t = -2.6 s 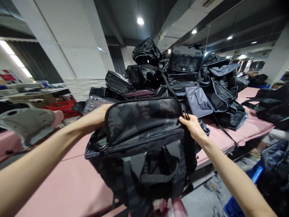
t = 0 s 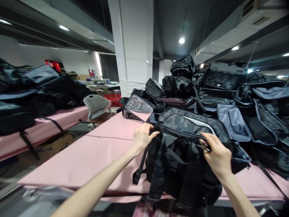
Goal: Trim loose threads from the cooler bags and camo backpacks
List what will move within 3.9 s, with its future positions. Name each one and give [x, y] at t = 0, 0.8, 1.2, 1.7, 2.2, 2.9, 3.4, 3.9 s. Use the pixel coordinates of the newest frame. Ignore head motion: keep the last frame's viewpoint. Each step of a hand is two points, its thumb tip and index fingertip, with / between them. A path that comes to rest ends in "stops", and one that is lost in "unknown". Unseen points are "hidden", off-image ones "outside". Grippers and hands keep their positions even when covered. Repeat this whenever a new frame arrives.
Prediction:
black camo cooler backpack: [190, 154] [183, 154] [185, 153] [186, 153] [187, 153] [189, 153] [187, 153] [185, 153]
small black thread snips: [206, 145] [219, 154] [189, 156] [178, 153] [177, 152] [176, 151] hidden hidden
left hand: [156, 130]/[152, 129] [156, 147]/[156, 150] [173, 153]/[173, 151] [173, 158]/[176, 155] [170, 157]/[169, 155] [173, 158]/[171, 158] unknown
right hand: [204, 140]/[203, 134] [206, 148]/[210, 142] [190, 157]/[190, 152] [182, 154]/[179, 152] [180, 154]/[178, 149] [182, 154]/[181, 152] unknown

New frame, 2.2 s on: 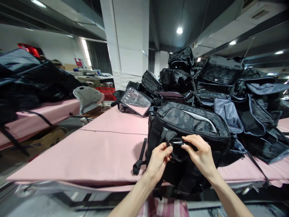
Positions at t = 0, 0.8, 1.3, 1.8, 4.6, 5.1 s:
black camo cooler backpack: [190, 143] [191, 143] [190, 143] [188, 144] hidden [152, 137]

